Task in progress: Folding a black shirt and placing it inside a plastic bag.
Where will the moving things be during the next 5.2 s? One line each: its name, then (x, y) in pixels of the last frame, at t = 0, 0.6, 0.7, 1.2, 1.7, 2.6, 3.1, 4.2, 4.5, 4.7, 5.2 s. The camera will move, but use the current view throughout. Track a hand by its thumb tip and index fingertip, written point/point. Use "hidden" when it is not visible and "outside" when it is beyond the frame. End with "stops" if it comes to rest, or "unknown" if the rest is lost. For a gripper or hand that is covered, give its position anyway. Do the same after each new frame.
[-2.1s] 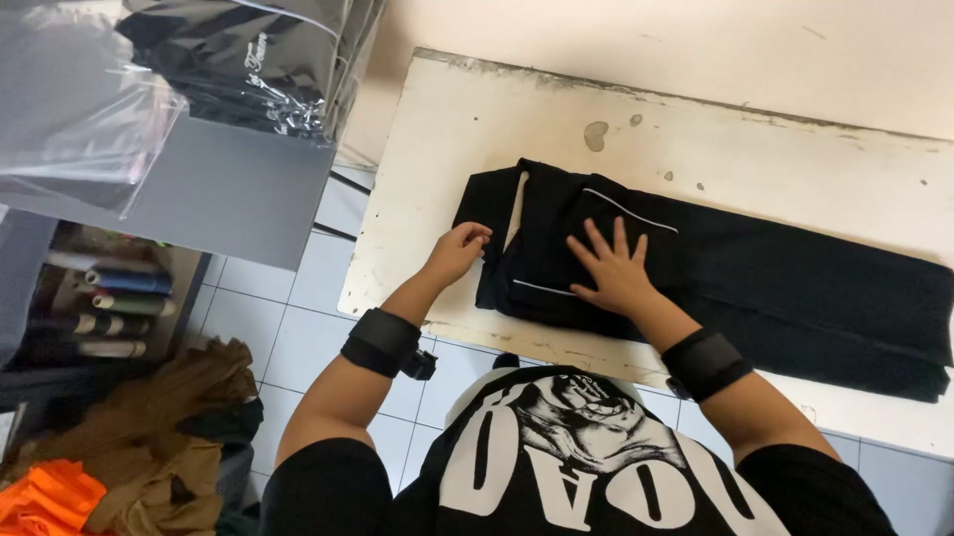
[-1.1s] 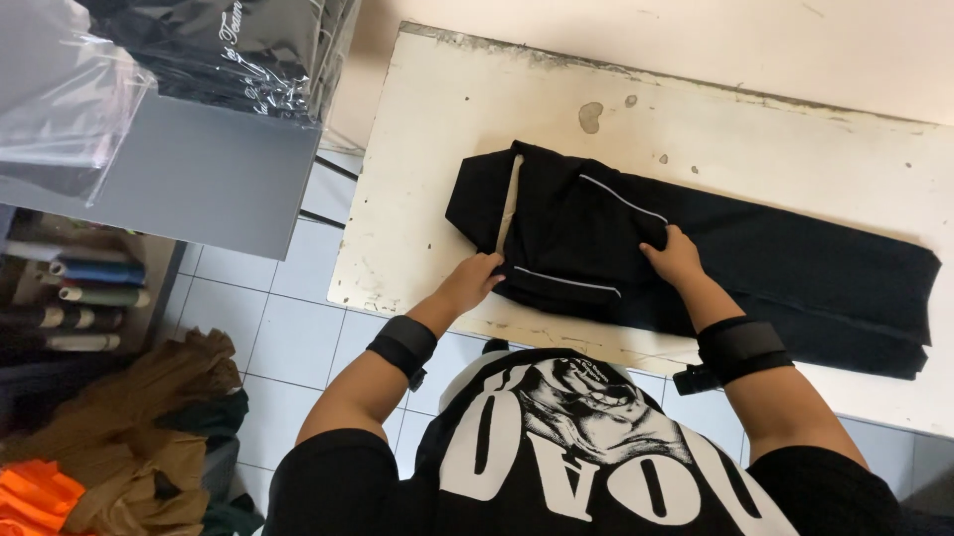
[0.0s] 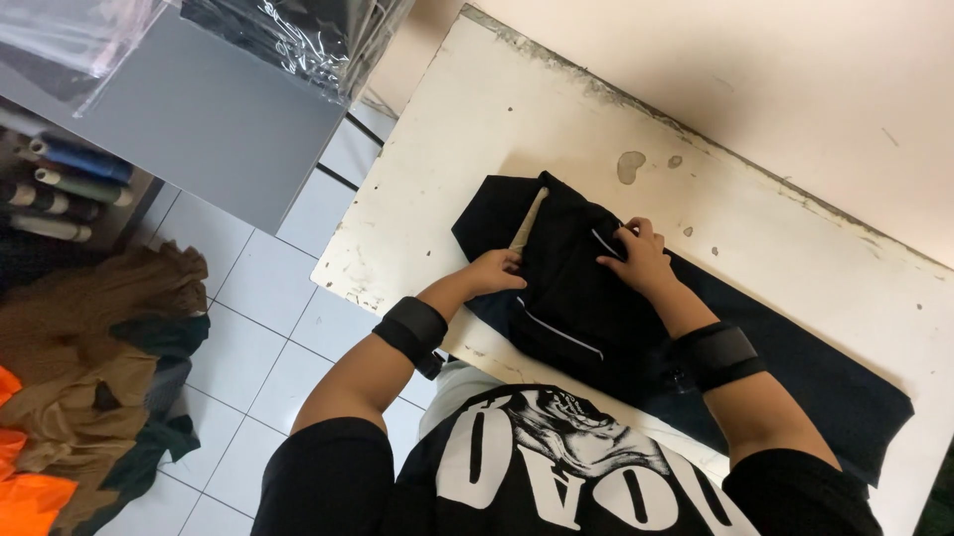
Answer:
black collared shirt: (663, 328) (677, 321) (683, 337) (690, 323) (691, 324) (677, 335) (682, 328) (679, 339) (702, 333) (675, 323) (673, 337)
left hand: (523, 282)/(522, 256) (521, 274)/(536, 255) (520, 272)/(535, 253) (535, 263)/(531, 241) (491, 287)/(498, 259) (492, 253)/(530, 220) (528, 303)/(565, 281) (538, 281)/(580, 274) (522, 326)/(559, 338) (518, 322)/(550, 331) (508, 323)/(531, 309)
right hand: (599, 263)/(612, 235) (734, 151)/(767, 125) (617, 237)/(624, 209) (583, 230)/(593, 221) (582, 225)/(597, 214) (519, 324)/(519, 276) (618, 257)/(620, 208) (573, 365)/(567, 356) (649, 376)/(658, 347) (784, 417)/(803, 391) (863, 477)/(865, 450)

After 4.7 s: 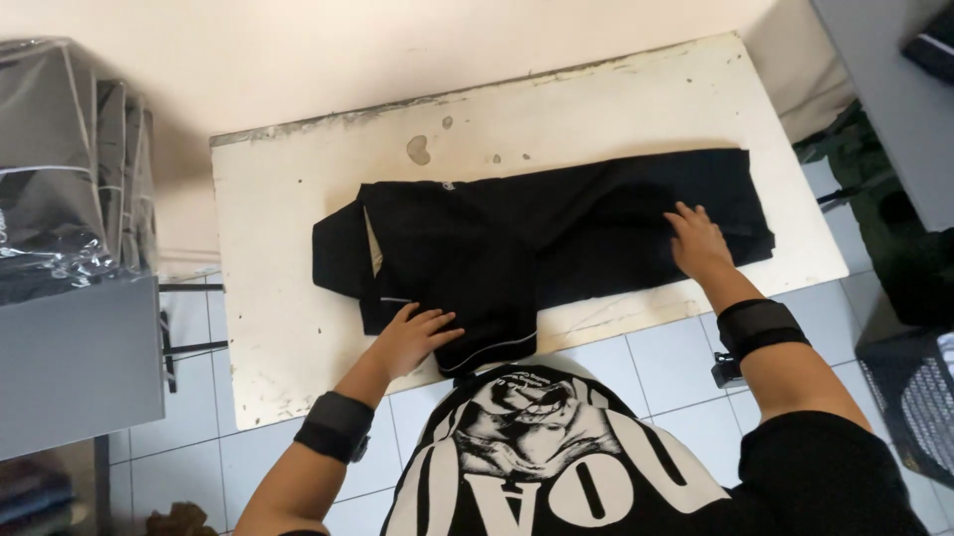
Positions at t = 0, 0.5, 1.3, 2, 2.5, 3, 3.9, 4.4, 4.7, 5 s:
black collared shirt: (544, 246) (529, 268) (544, 260) (563, 243) (570, 253) (575, 259) (579, 252) (549, 241) stops
cardboard folding template: (371, 241) (371, 241) (371, 241) (371, 241) (371, 241) (371, 241) (390, 267) (387, 279) (351, 283) (341, 305)
left hand: (434, 345)/(460, 331) (410, 354)/(415, 330) (425, 362)/(446, 352) (444, 331)/(442, 335) (442, 255)/(438, 225) (431, 314)/(438, 291) (399, 281)/(391, 291) (389, 281)/(384, 291) (350, 280)/(345, 287) (332, 299)/(331, 307)
right hand: (675, 239)/(668, 212) (766, 230)/(749, 211) (545, 327)/(521, 324) (554, 291)/(541, 292) (526, 257)/(537, 264) (532, 267)/(521, 248) (463, 313)/(458, 256) (477, 308)/(467, 253) (589, 230)/(591, 204) (590, 227)/(591, 204)

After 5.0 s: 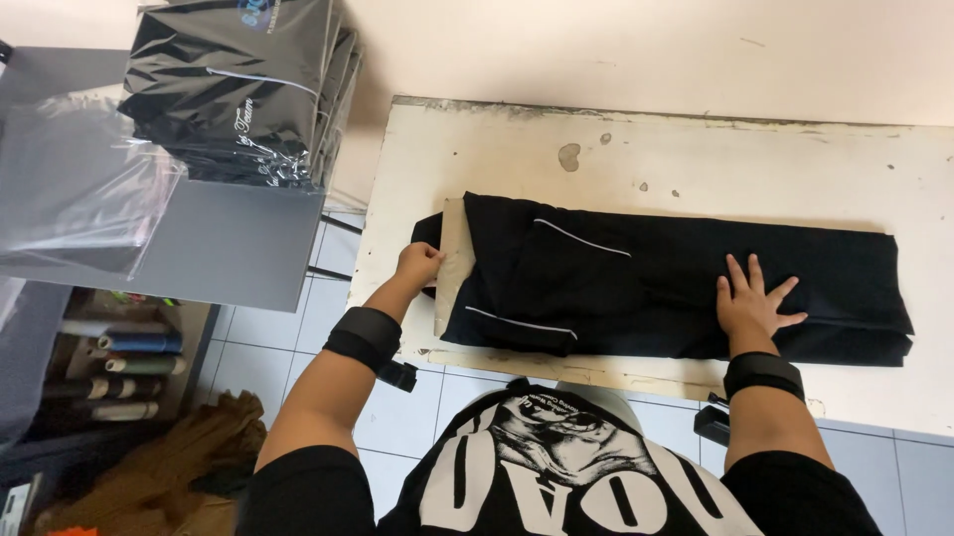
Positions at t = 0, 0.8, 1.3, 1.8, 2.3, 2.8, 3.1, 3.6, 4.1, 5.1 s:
cardboard folding template: (455, 261) (390, 241) (288, 222) (104, 245) (108, 210) (116, 193) (106, 182) (56, 158) (58, 186) (58, 186)
left hand: (445, 251)/(440, 259) (314, 209)/(308, 209) (58, 192)/(48, 192) outside outside (78, 263)/(57, 237) (197, 312)/(191, 281) (85, 192)/(86, 189) (111, 264)/(134, 236) (359, 337)/(355, 319)
right hand: (720, 279)/(730, 256) (812, 312)/(824, 292) unknown

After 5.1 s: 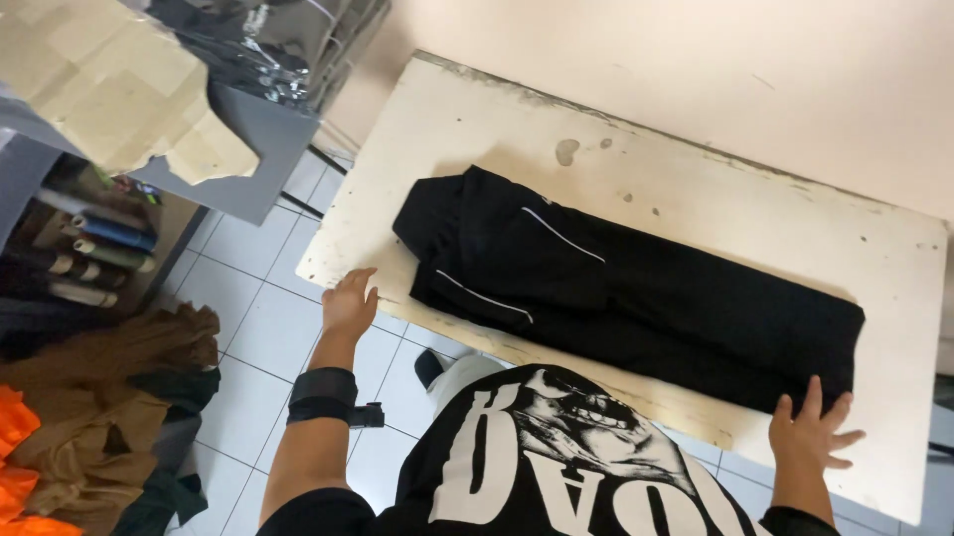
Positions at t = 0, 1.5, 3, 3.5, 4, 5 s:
black collared shirt: (626, 298) (626, 298) (650, 321) (666, 305) (635, 270) (610, 279)
left hand: (374, 290)/(373, 272) (493, 299)/(523, 265) (673, 413)/(718, 386) (720, 403)/(702, 370) (699, 376)/(675, 347) (592, 402)/(642, 387)
right hand: (785, 398)/(816, 381) (815, 422)/(810, 408) (798, 367)/(754, 370) (619, 289)/(594, 271) (555, 250)/(538, 222) (749, 364)/(691, 364)

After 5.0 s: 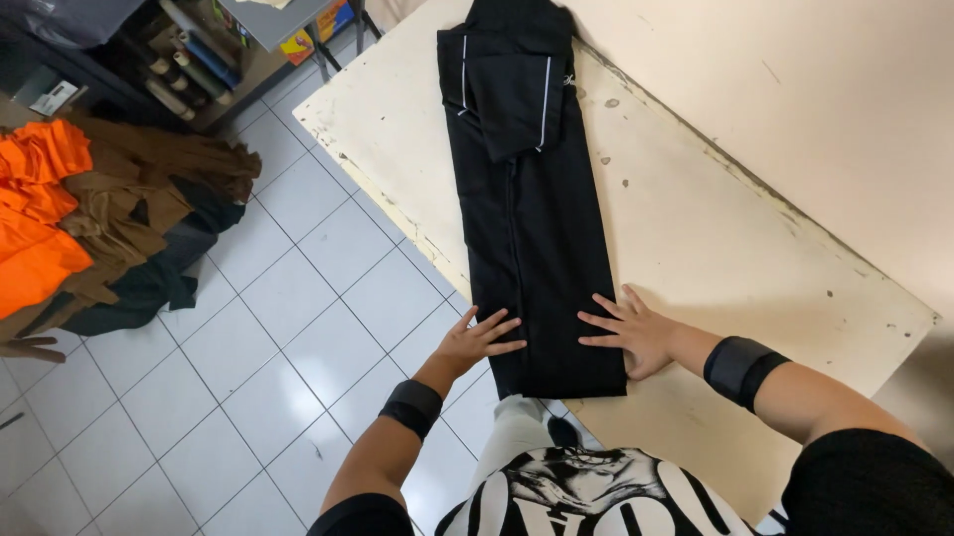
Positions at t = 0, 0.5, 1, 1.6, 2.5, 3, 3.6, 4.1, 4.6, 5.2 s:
black collared shirt: (529, 201) (541, 212) (538, 176) (544, 171) (542, 207) (558, 271) (561, 283) (573, 273) (559, 271) (570, 254)
left hand: (476, 331)/(525, 339) (496, 377)/(533, 366) (505, 271)/(492, 256) (510, 280)/(480, 239) (498, 361)/(524, 308) (499, 408)/(542, 396) (507, 413)/(535, 406) (500, 403)/(532, 393) (487, 389)/(512, 382) (507, 182)/(514, 191)
right hand: (635, 372)/(581, 343) (641, 350)/(604, 354) (605, 238)/(606, 238) (616, 244)/(635, 219) (572, 370)/(556, 299) (618, 422)/(581, 387) (616, 422)/(579, 396) (621, 429)/(587, 388) (642, 416)/(636, 410) (627, 218)/(629, 234)

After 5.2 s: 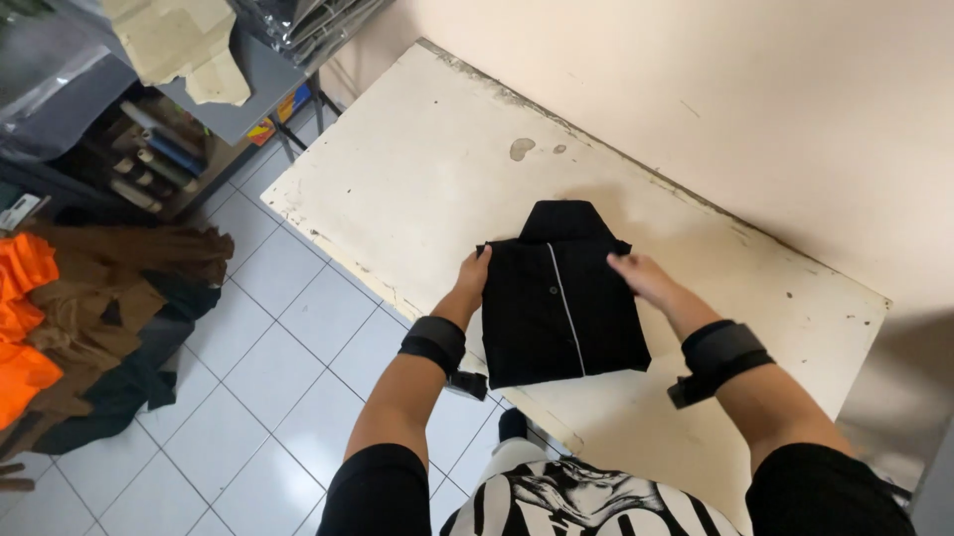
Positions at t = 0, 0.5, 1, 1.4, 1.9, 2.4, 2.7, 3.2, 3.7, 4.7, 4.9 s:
black collared shirt: (562, 298) (580, 304) (572, 307) (572, 302) (561, 299) (577, 269) (567, 220) (547, 276) (527, 265) (524, 298) (526, 304)
left hand: (492, 243)/(499, 249) (528, 254)/(519, 253) (530, 272)/(515, 238) (509, 313)/(493, 306) (493, 317)/(479, 307) (454, 334)/(448, 327) (446, 346)/(446, 338) (462, 346)/(461, 339) (472, 293)/(463, 295) (459, 293)/(458, 289) (467, 293)/(460, 287)
right hand: (610, 257)/(614, 270) (642, 289)/(645, 299) (635, 306)/(659, 310) (534, 331)/(555, 297) (500, 356)/(526, 303) (535, 322)/(534, 287) (601, 202)/(584, 195) (593, 352)/(579, 353) (597, 304)/(602, 309) (541, 298)/(560, 300) (502, 223)/(510, 216)

